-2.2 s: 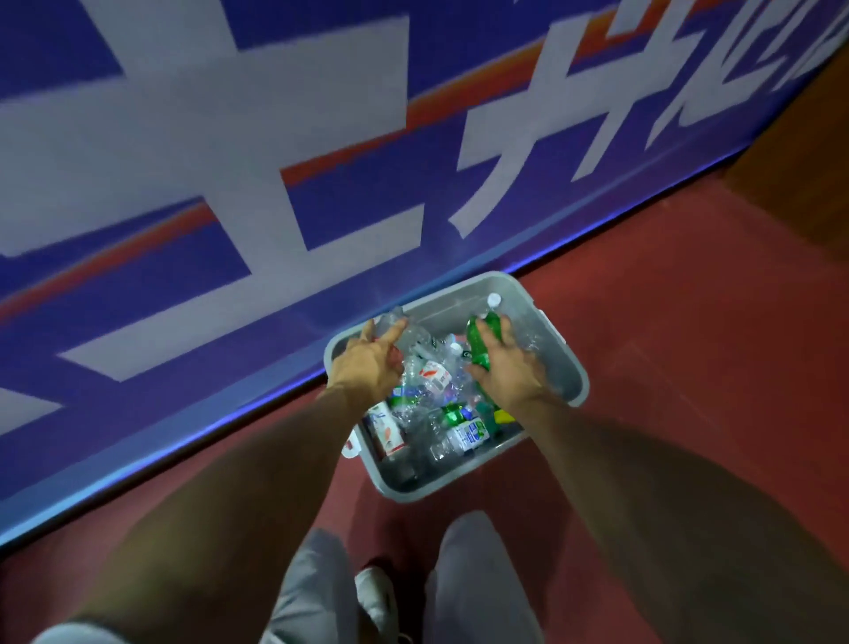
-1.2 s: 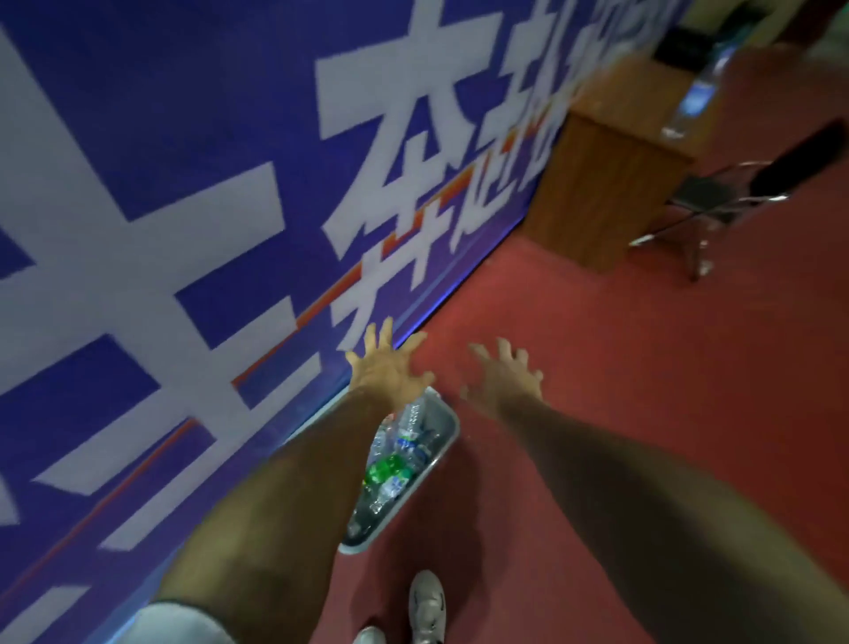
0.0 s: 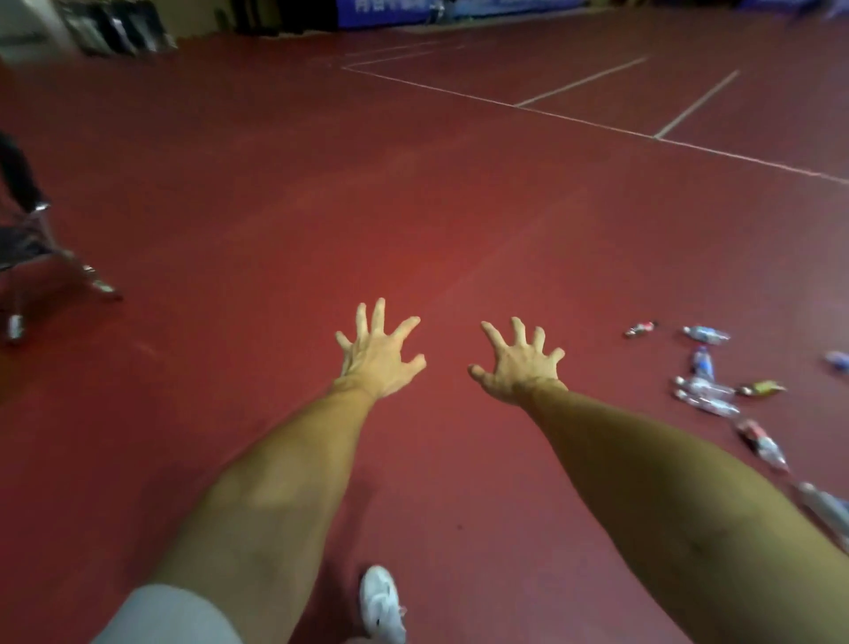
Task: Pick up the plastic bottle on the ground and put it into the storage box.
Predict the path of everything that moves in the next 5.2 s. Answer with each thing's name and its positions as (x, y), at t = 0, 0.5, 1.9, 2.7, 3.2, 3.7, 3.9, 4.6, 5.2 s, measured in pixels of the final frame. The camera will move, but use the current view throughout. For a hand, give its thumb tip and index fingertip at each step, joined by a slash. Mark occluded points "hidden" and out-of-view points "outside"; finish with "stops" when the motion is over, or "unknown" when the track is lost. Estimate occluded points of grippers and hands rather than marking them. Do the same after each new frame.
red-label bottle with black cap: (641, 329) (641, 329) (641, 329) (641, 329) hidden hidden hidden (664, 341) (661, 340)
clear bottle with blue cap and blue label: (702, 364) (702, 364) (702, 364) (702, 364) (702, 364) (702, 364) (702, 364) (685, 358) (687, 356)
left hand: (420, 355)/(415, 316) (578, 278)/(579, 253) (750, 204)/(758, 191) (807, 205)/(819, 196) (784, 216)/(799, 206) (692, 319)/(705, 312) (673, 335)/(686, 329) (662, 347)/(673, 341) (658, 345)/(670, 341)
right hand: (469, 363)/(486, 318) (607, 300)/(633, 274) (764, 226)/(790, 214) (819, 218)/(844, 212) (790, 233)/(814, 226) (707, 333)/(723, 329) (689, 350)/(704, 343) (681, 358)/(691, 345) (682, 353)/(691, 347)

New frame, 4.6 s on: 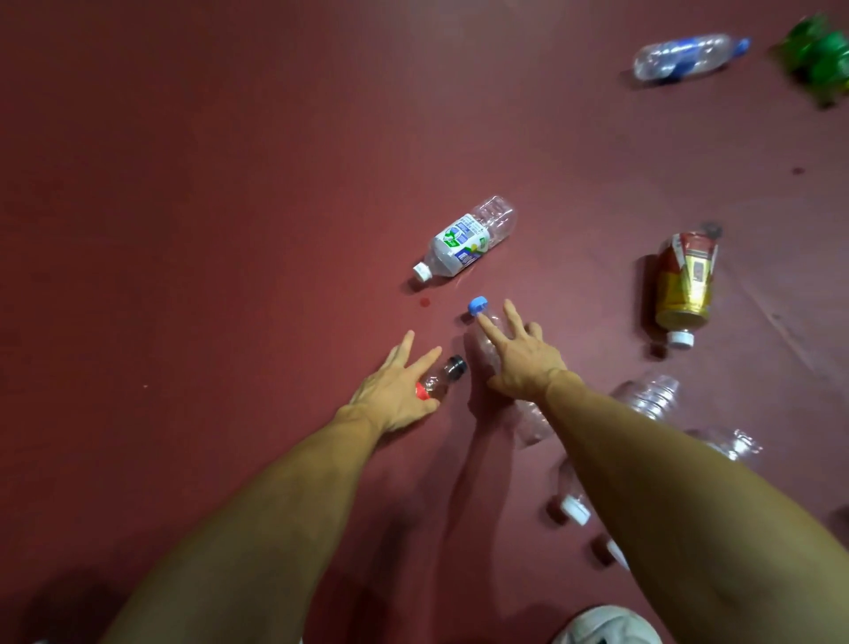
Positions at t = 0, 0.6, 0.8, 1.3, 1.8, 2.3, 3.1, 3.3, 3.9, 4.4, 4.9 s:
red-label bottle with black cap: (424, 388) (417, 392) (415, 396) (422, 389) (417, 255) hidden hidden hidden hidden hidden hidden
clear bottle with blue cap and blue label: (504, 370) (506, 366) (506, 366) (502, 365) (561, 256) hidden hidden hidden hidden hidden hidden
left hand: (435, 404)/(439, 345) (424, 409)/(434, 358) (418, 426)/(433, 359) (423, 421)/(445, 356) (438, 314)/(449, 216) unknown
right hand: (499, 381)/(480, 314) (488, 370)/(485, 322) (491, 395)/(487, 326) (504, 389)/(484, 329) (556, 301)/(539, 183) unknown

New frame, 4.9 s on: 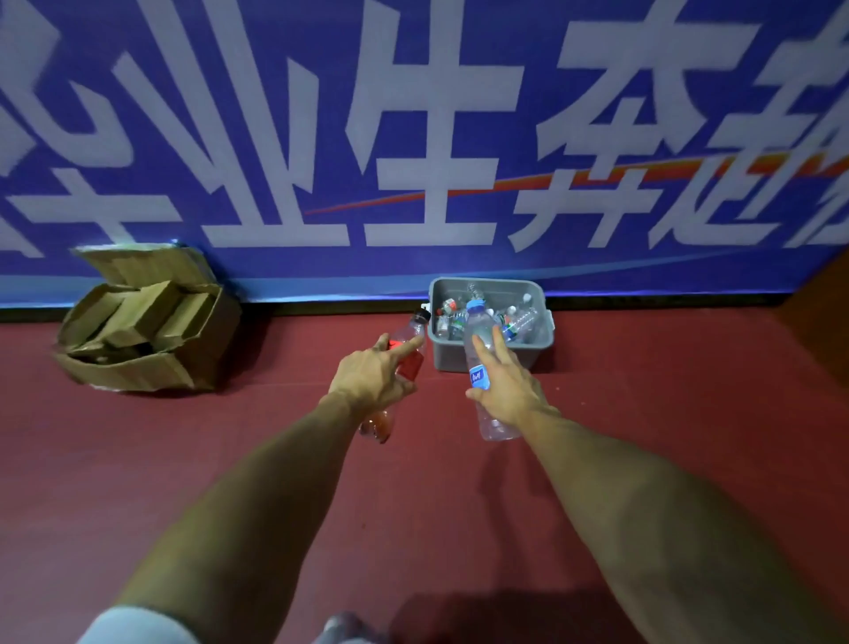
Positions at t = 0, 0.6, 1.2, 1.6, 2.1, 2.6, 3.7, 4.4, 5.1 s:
red-label bottle with black cap: (402, 363) (437, 232) (498, 210) (498, 246) (498, 284) hidden hidden hidden hidden
clear bottle with blue cap and blue label: (486, 372) (494, 270) (535, 244) (524, 270) (507, 312) (507, 312) (507, 312) hidden hidden
left hand: (419, 381)/(423, 330) (449, 244)/(456, 216) (505, 217)/(507, 197) (503, 254)/(504, 231) (497, 291)/(492, 275) (524, 206)/(523, 192) (695, 334)/(743, 328) outside unknown
right hand: (468, 391)/(476, 330) (474, 263)/(489, 227) (522, 228)/(537, 205) (514, 258)/(527, 237) (511, 300)/(522, 287) (539, 219)/(553, 212) (720, 384)/(788, 401) outside unknown

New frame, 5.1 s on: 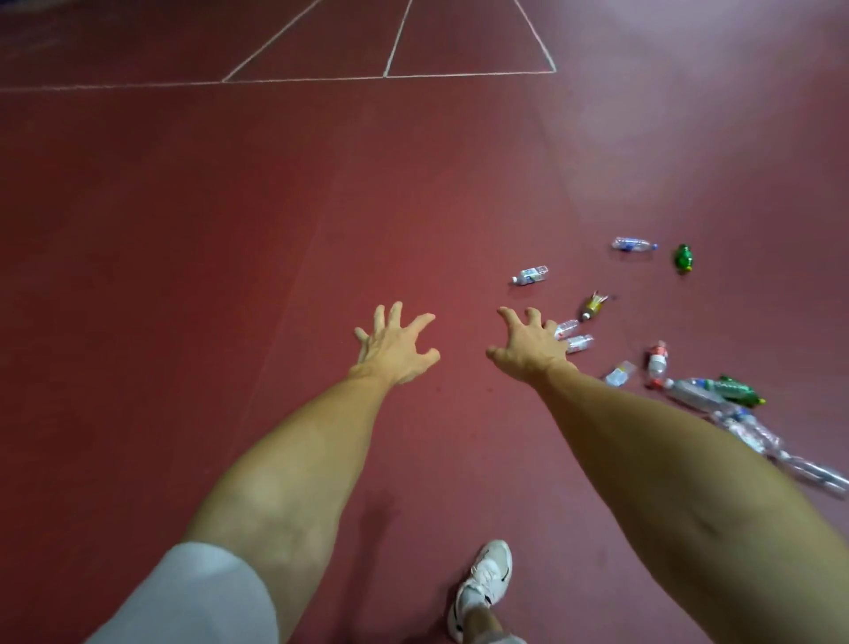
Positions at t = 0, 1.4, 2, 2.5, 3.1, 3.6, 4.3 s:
clear ribbed bottle with white cap and red-white label: (565, 329) (565, 329) (565, 329) (565, 329) (562, 285) stops
left hand: (432, 350)/(429, 314) (608, 140)/(609, 129) (606, 120)/(611, 113) (582, 200)/(590, 195) (561, 292)/(572, 281) stops
right hand: (489, 349)/(502, 309) (636, 159)/(645, 145) (625, 133)/(638, 125) (596, 212)/(609, 208) (575, 295)/(594, 292) (574, 298)/(595, 292) (585, 305)/(601, 294)

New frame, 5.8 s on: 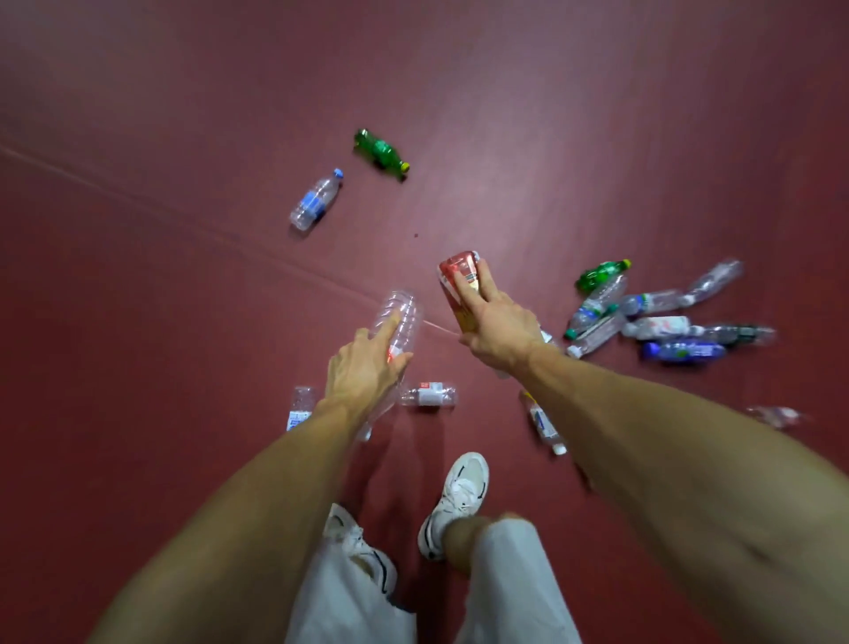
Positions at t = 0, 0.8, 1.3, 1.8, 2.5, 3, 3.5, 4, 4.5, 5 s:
clear ribbed bottle with white cap and red-white label: (393, 348) hidden hidden hidden hidden hidden hidden hidden hidden outside
bottle with red and gold label: (468, 295) outside hidden hidden hidden hidden hidden hidden hidden outside
left hand: (408, 349)/(398, 309) outside unknown
right hand: (462, 334)/(455, 266) outside unknown

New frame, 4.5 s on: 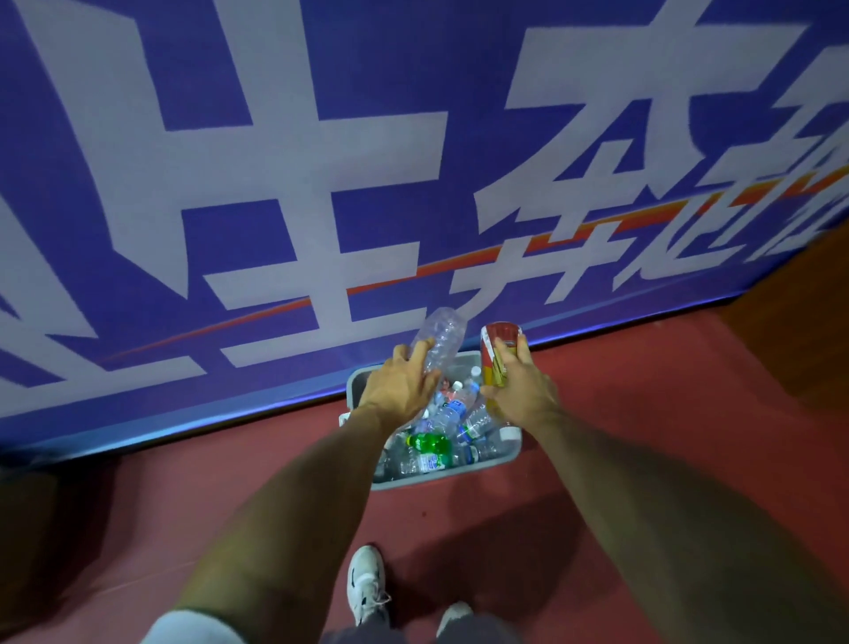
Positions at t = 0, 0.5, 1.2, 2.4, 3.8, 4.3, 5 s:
clear ribbed bottle with white cap and red-white label: (430, 356) (425, 389) (425, 424) hidden hidden hidden hidden
bottle with red and gold label: (501, 363) (477, 391) (459, 423) hidden hidden hidden hidden
left hand: (438, 367)/(429, 337) (430, 397)/(423, 373) (433, 434)/(430, 406) (704, 452)/(740, 407) unknown
right hand: (481, 388)/(497, 336) (465, 404)/(478, 371) (454, 424)/(474, 395) (746, 521)/(831, 491) unknown

